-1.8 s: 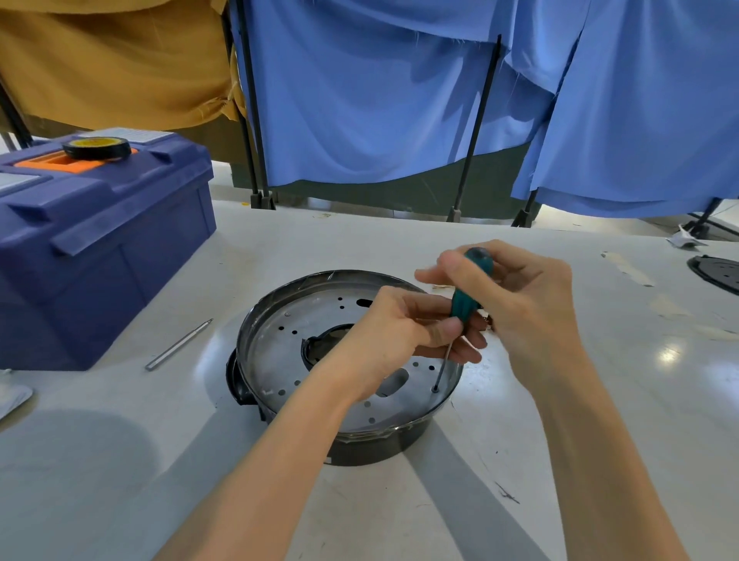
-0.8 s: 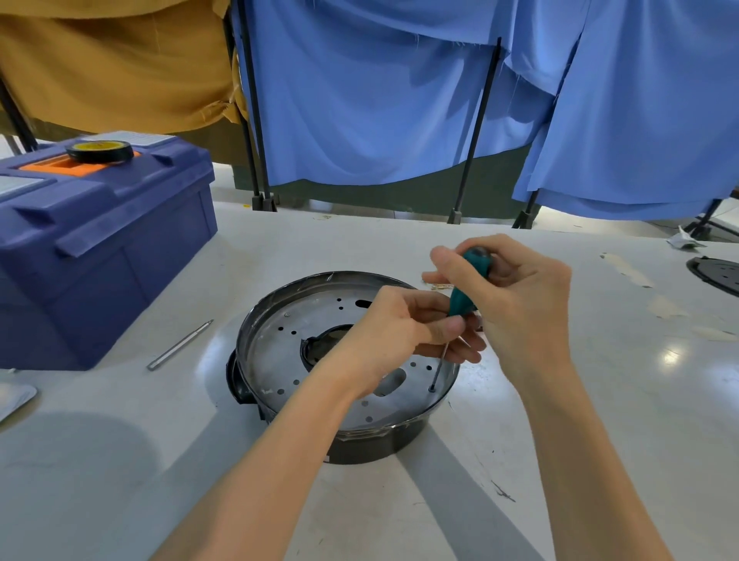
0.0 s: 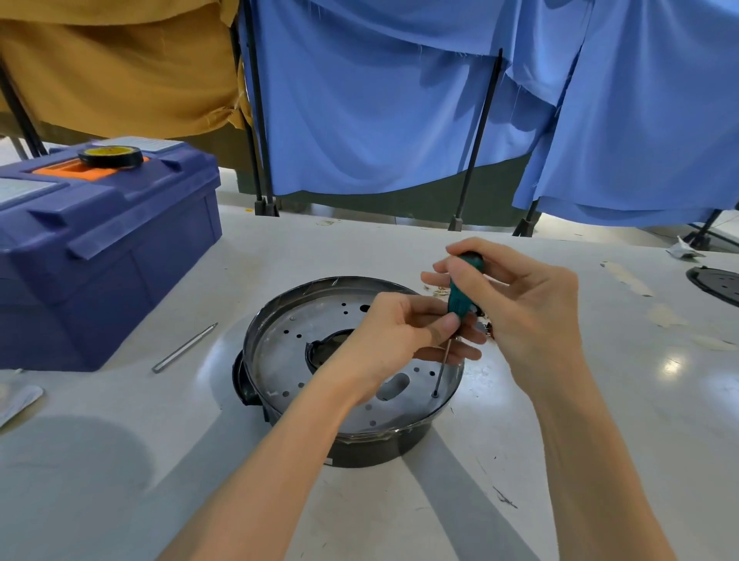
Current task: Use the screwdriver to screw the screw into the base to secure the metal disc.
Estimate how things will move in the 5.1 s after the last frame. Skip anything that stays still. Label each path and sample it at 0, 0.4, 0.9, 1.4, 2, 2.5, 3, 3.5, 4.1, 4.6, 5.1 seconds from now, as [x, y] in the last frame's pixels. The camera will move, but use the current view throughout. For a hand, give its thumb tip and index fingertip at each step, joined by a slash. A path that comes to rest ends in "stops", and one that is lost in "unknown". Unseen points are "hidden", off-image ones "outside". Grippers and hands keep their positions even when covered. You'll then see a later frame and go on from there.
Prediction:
teal-handled screwdriver: [458, 307] [452, 304] [446, 304] [456, 304] [455, 308] [455, 307] [452, 307] [459, 308] [552, 290] [490, 356] [499, 371]
round black base with perforated metal disc: [351, 368] [351, 368] [351, 368] [351, 368] [351, 368] [351, 368] [351, 368] [351, 368] [351, 368] [353, 379] [349, 397]
small silver screw: [435, 396] [435, 395] [436, 395] [435, 394] [436, 395] [436, 394] [435, 394] [436, 394] [434, 394] [427, 425] [397, 468]
left hand: [455, 320]/[470, 321] [446, 320]/[465, 329] [451, 320]/[466, 331] [456, 322]/[473, 331] [453, 324]/[474, 332] [454, 331]/[474, 332] [454, 328]/[472, 330] [458, 324]/[476, 330] [422, 350]/[423, 332] [418, 405]/[426, 349] [421, 395]/[415, 332]
right hand: [460, 262]/[452, 247] [458, 257]/[447, 244] [443, 261]/[441, 242] [449, 263]/[457, 236] [461, 274]/[447, 249] [455, 270]/[449, 238] [450, 267]/[449, 242] [440, 269]/[451, 250] [552, 212]/[559, 231] [455, 344]/[467, 346] [459, 356]/[482, 369]

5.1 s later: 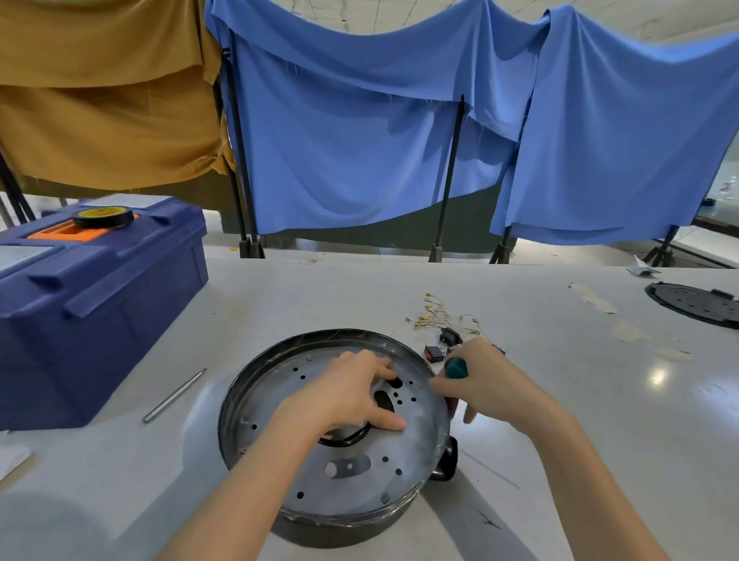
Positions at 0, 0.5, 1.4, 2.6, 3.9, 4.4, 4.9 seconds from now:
teal-handled screwdriver: [473, 396] [532, 391] [521, 390] [479, 413] stops
left hand: [405, 425]/[396, 364] [399, 432]/[398, 370] [400, 433]/[398, 371] [396, 367]/[399, 373] [399, 373]/[414, 359] [413, 367]/[417, 372] [426, 376]/[424, 382]
right hand: [437, 385]/[458, 396] [507, 380]/[509, 382] [499, 371]/[505, 374] [415, 355]/[409, 354] [418, 362]/[413, 374] stops

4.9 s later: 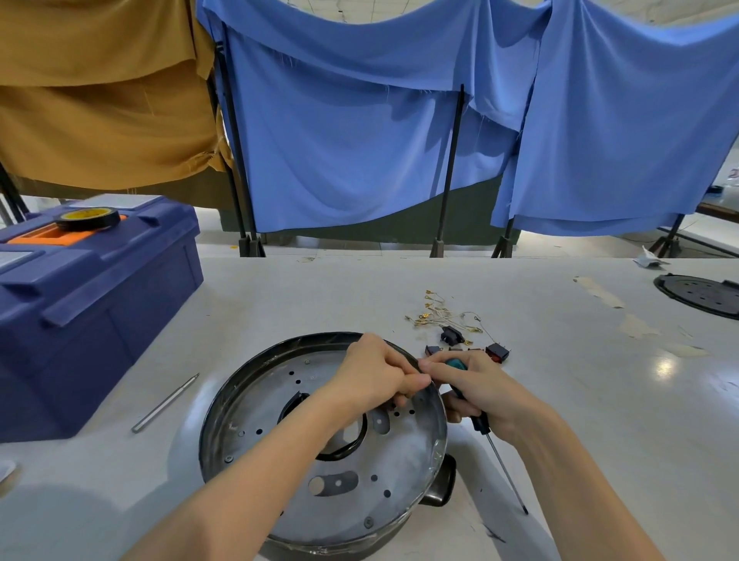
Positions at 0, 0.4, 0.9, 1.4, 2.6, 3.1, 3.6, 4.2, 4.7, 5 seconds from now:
round black base with perforated metal disc: [323, 444] [323, 446] [323, 446] [323, 446] [324, 447] [325, 446] [321, 448] [318, 453] [319, 455] [312, 463]
left hand: [426, 381]/[424, 387] [416, 371]/[411, 379] [408, 364]/[411, 377] [407, 369]/[413, 376] [424, 388]/[422, 395] [418, 372]/[415, 379] [411, 379]/[412, 373] [408, 387]/[412, 385] [415, 410]/[409, 406] [413, 413]/[415, 409]
right hand: [416, 363]/[414, 379] [417, 364]/[410, 378] [417, 363]/[416, 381] [418, 364]/[417, 382] [420, 366]/[424, 380] [420, 364]/[422, 381] [421, 368]/[420, 384] [419, 372]/[421, 388] [421, 374]/[424, 390] [414, 377]/[413, 393]

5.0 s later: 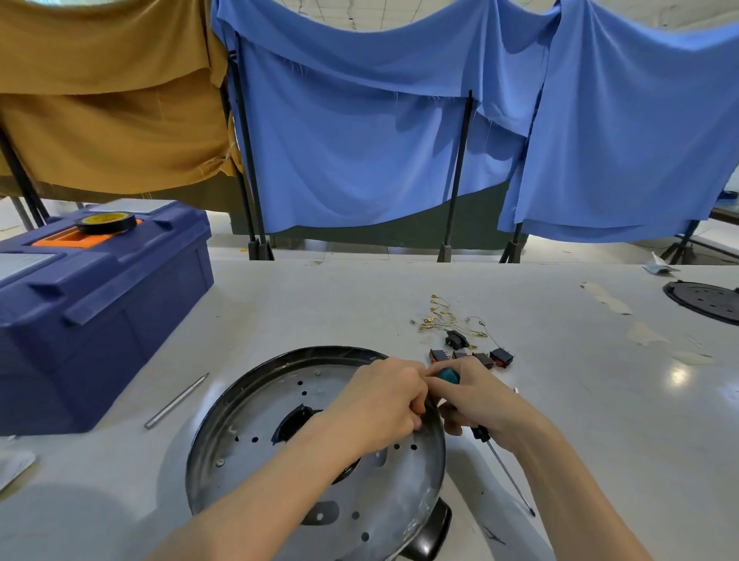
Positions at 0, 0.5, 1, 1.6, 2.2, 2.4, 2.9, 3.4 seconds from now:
teal-handled screwdriver: [480, 431] [480, 431] [478, 431] [558, 422] [545, 427] [537, 426] [498, 431] [494, 451]
small silver screw: hidden hidden hidden hidden [511, 392] [489, 399] [446, 408] hidden
left hand: [416, 415]/[418, 411] [421, 421]/[411, 422] [413, 413]/[422, 407] [427, 409]/[438, 387] [421, 419]/[434, 405] [421, 406]/[434, 384] [482, 464]/[386, 437] [439, 435]/[401, 430]
right hand: [417, 379]/[416, 395] [418, 385]/[410, 399] [410, 379]/[408, 398] [519, 391]/[527, 386] [527, 399]/[530, 389] [494, 391]/[495, 392] [446, 399]/[449, 400] [439, 418]/[445, 420]

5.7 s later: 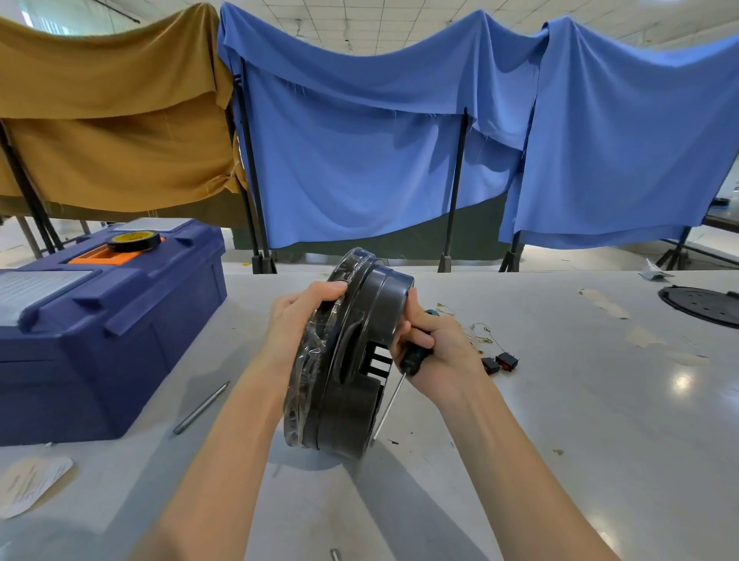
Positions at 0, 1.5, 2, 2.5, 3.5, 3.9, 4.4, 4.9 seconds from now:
teal-handled screwdriver: [411, 361] [475, 370] [483, 370] [488, 401] [502, 470] [507, 477] [511, 484] [501, 437]
round black base with perforated metal disc: [346, 356] [394, 365] [392, 366] [378, 372] [349, 430] [350, 438] stops
left hand: [349, 291]/[348, 311] [394, 268]/[406, 285] unknown
right hand: [405, 289]/[395, 293] [442, 300]/[457, 319] [454, 301]/[450, 312] [460, 337]/[460, 342] [455, 437]/[460, 436] [453, 440]/[468, 451] [457, 446]/[470, 455] [441, 381]/[434, 360]

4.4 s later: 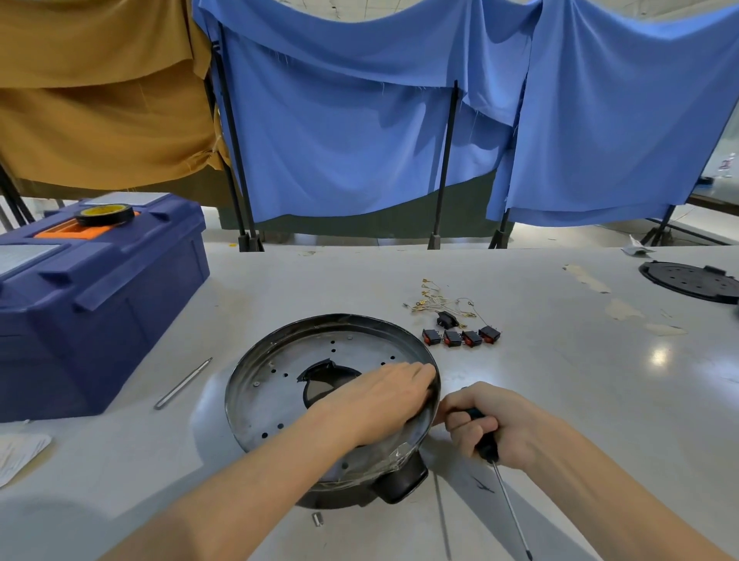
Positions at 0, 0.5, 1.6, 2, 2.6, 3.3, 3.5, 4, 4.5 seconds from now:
teal-handled screwdriver: [487, 448] [480, 405] [469, 410] [469, 412] [467, 411] [466, 333] [462, 336] [459, 323] [439, 328]
left hand: [426, 381]/[423, 387] [427, 398]/[416, 382] [431, 380]/[423, 383] [418, 385]/[418, 385] [418, 385]/[417, 385] [420, 419]/[426, 381] [419, 418]/[425, 381] [420, 419]/[422, 381] [447, 354]/[438, 350]
right hand: [437, 414]/[449, 421] [423, 353]/[416, 332] [421, 354]/[412, 369] [421, 352]/[412, 367] [419, 347]/[407, 359] [491, 258]/[490, 298] [485, 262]/[483, 302] [476, 253]/[460, 300] [441, 252]/[432, 307]

